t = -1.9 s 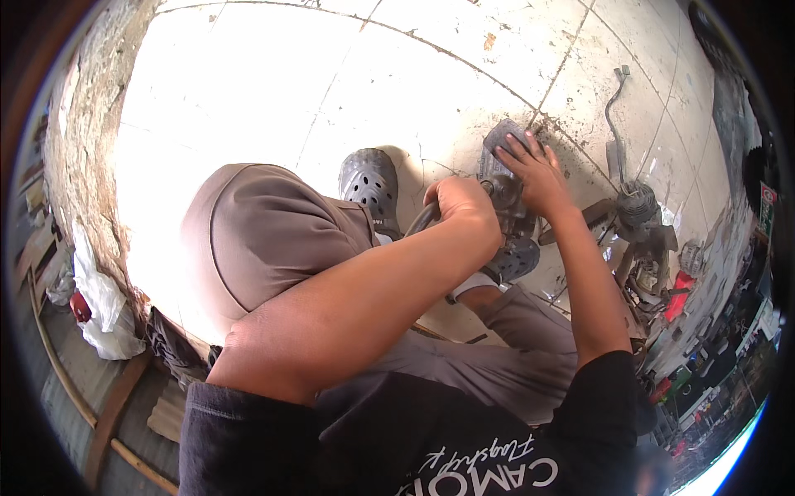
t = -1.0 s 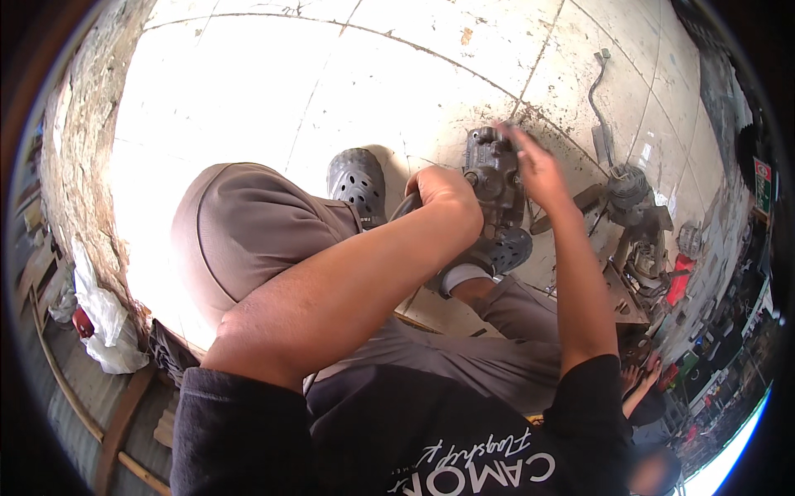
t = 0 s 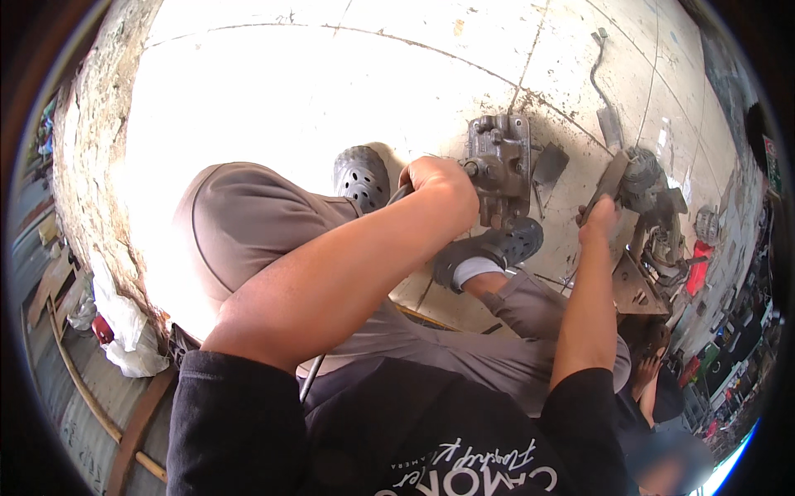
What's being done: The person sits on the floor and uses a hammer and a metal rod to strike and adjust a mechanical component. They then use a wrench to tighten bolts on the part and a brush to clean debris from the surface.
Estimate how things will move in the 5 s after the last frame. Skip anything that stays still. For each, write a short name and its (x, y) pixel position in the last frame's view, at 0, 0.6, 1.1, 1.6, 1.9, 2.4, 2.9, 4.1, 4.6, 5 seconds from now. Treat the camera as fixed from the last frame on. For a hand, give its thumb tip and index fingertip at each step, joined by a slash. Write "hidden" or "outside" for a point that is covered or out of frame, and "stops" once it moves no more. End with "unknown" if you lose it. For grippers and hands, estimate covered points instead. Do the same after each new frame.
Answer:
gray sandpaper piece: (549, 165) (549, 165) (549, 165) (549, 165) (549, 165) (549, 165) (549, 165) (479, 131) (474, 127) (514, 95)
wooden-handled wire brush: (605, 190) (506, 191) (515, 167) (504, 154) (481, 107) (461, 98) (572, 173) (477, 134) stops
left hand: (431, 224)/(432, 204) (433, 226)/(438, 210) (445, 221)/(446, 205) (441, 225)/(444, 208) (447, 220)/(451, 204) (448, 221)/(448, 208) (445, 225)/(445, 203) (450, 224)/(447, 210) stops
right hand: (599, 189)/(604, 200) (511, 221)/(530, 213) (544, 191)/(564, 190) (540, 173)/(555, 169) (520, 126)/(535, 123) (504, 123)/(526, 122) (562, 188)/(582, 190) (489, 132)/(483, 115) (484, 134)/(477, 109) (518, 104)/(524, 86)

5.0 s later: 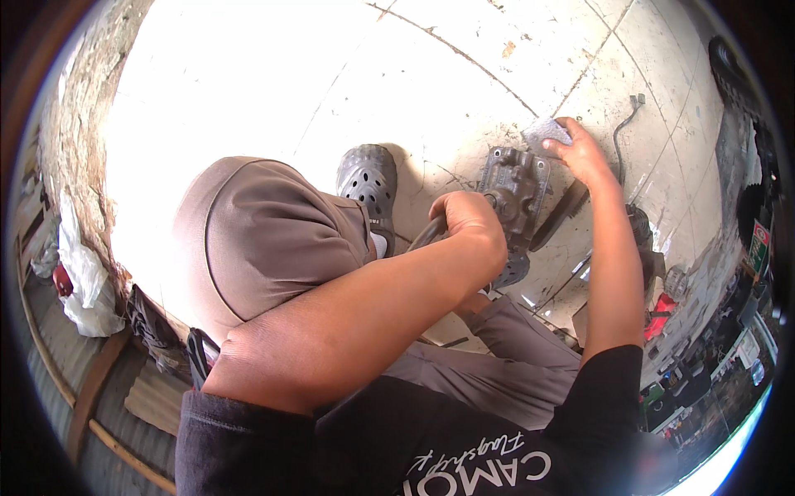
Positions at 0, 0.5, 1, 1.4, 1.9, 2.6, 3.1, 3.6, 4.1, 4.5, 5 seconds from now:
gray sandpaper piece: (545, 135) (504, 150) (501, 153) (495, 153) (508, 167) (509, 164) (510, 167) (511, 165) (507, 161) stops
right hand: (544, 142)/(552, 124) (518, 161)/(518, 145) (502, 179)/(506, 161) (497, 178)/(502, 161) (500, 179)/(515, 176) (509, 179)/(515, 172) (506, 182)/(514, 180) (511, 182)/(513, 175) (509, 182)/(512, 168) (513, 184)/(511, 167) (510, 174)/(516, 160)

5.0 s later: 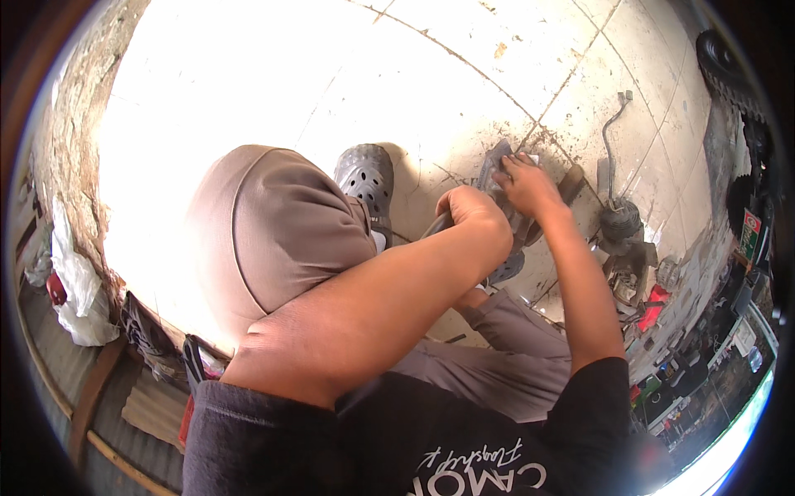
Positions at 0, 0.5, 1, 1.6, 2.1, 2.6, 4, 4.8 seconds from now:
gray sandpaper piece: (501, 154) (567, 181) (528, 181) (529, 170) (526, 176) (512, 164) (515, 164) (520, 172)
right hand: (502, 170)/(507, 157) (569, 188)/(568, 184) (521, 191)/(526, 176) (510, 182)/(522, 168) (511, 200)/(517, 175) (504, 186)/(503, 172) (508, 183)/(508, 172) (517, 189)/(510, 173)

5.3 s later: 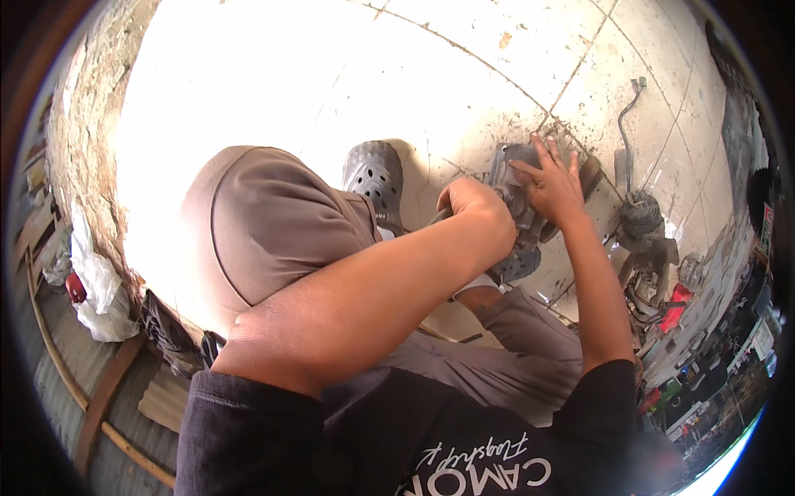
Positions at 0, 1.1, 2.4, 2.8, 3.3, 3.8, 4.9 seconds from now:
gray sandpaper piece: (522, 159) (539, 163) (537, 202) (547, 189) (562, 209) (545, 201) (537, 187)
left hand: (466, 248)/(468, 231) (469, 240)/(466, 226) (466, 233)/(465, 219) (468, 235)/(469, 221) (469, 237)/(470, 221) (463, 238)/(467, 226) (464, 227)/(466, 216)
right hand: (525, 177)/(517, 161) (523, 178)/(533, 162) (521, 202)/(533, 188) (542, 194)/(552, 180) (561, 212)/(576, 212) (543, 194)/(562, 192) (529, 215)/(537, 193)

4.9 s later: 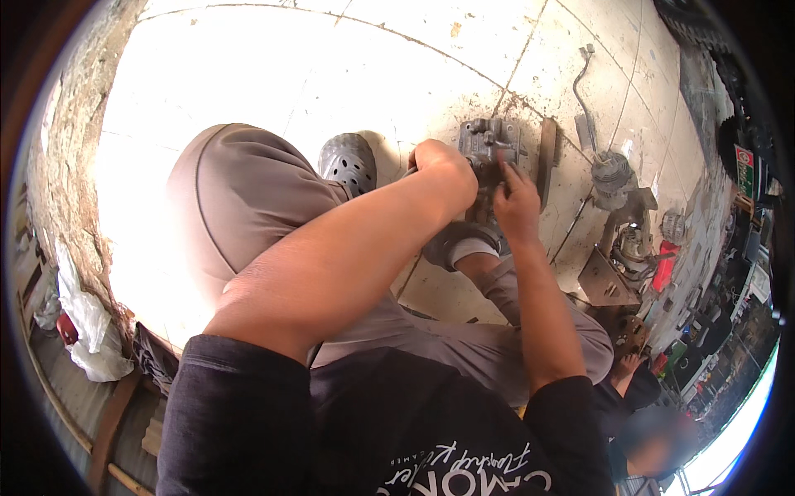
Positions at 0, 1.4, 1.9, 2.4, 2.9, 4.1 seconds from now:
gray sandpaper piece: (503, 159) (503, 142) (499, 175) (499, 173) (498, 157) (499, 174)
right hand: (501, 186)/(504, 164) (481, 199)/(503, 154) (476, 223)/(495, 177) (482, 228)/(495, 177) (486, 208)/(496, 165) (486, 221)/(495, 176)

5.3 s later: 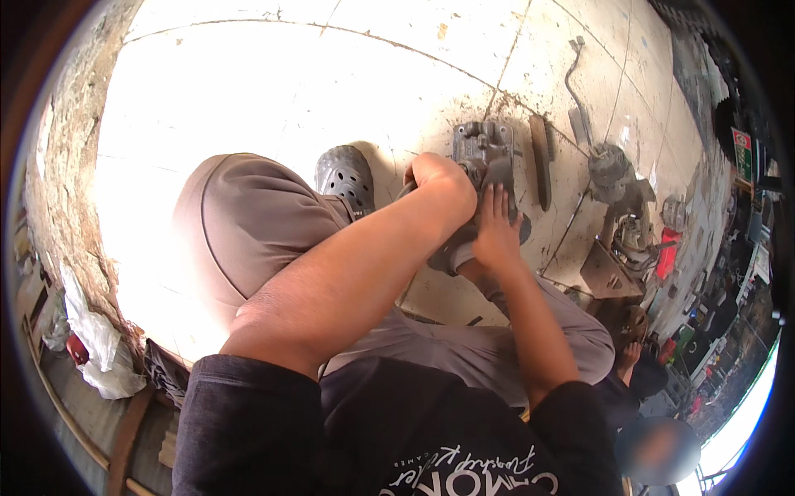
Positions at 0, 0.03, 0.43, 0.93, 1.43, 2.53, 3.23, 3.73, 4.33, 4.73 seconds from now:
gray sandpaper piece: (498, 179) (500, 169) (499, 173) (500, 151) (500, 172) (496, 158) (501, 139) (498, 149) (499, 183) (498, 183)
left hand: (434, 212)/(434, 200) (435, 211)/(435, 200) (434, 210)/(432, 199) (428, 208)/(429, 198) (424, 197)/(425, 192) (426, 209)/(428, 200) (427, 215)/(430, 201) stops
right hand: (484, 229)/(496, 184) (483, 220)/(497, 175) (481, 220)/(494, 175) (482, 206)/(495, 164) (490, 209)/(498, 171) (469, 215)/(495, 160) (471, 200)/(497, 143) (470, 212)/(497, 155) (469, 233)/(494, 175) (468, 232)/(496, 175)

